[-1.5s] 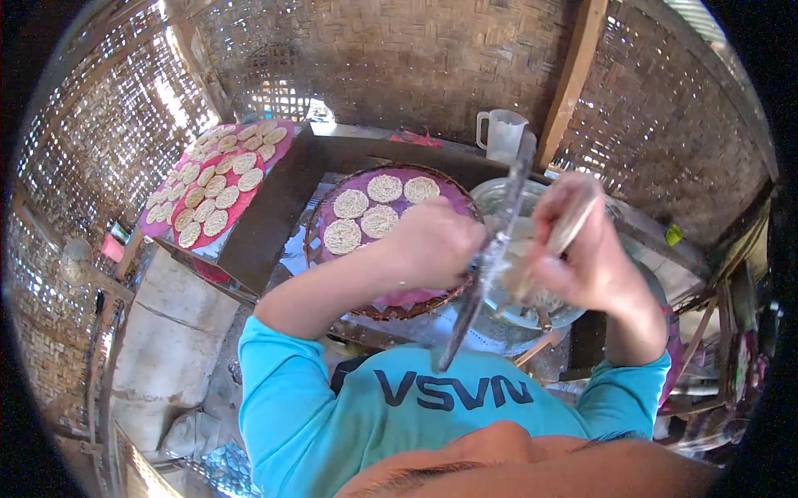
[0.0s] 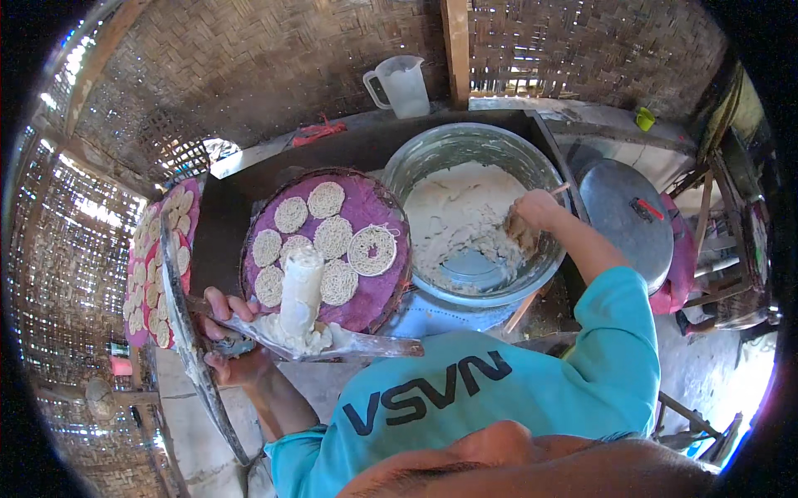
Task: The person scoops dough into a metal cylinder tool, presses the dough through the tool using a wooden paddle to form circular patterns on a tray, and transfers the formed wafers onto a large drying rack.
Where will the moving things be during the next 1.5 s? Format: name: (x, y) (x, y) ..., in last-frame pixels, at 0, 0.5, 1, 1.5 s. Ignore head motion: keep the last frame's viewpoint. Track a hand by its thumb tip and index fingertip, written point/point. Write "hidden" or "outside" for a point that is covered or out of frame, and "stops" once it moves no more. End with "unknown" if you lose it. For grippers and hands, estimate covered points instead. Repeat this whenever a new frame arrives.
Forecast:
metal cylinder press with long handles: (190, 339) (196, 345) (348, 269) (384, 283)
wooden paddle: (534, 214) (546, 231) (517, 239) (489, 208)
lump of white dough: hidden (512, 236) (453, 211) (379, 274)
left hand: (211, 367)/(218, 337) (223, 373)/(218, 343) (358, 270)/(346, 236) (396, 259)/(387, 229)
right hand: (524, 216)/(522, 215) (548, 243)/(542, 240) (542, 235)/(550, 258) (488, 236)/(474, 200)

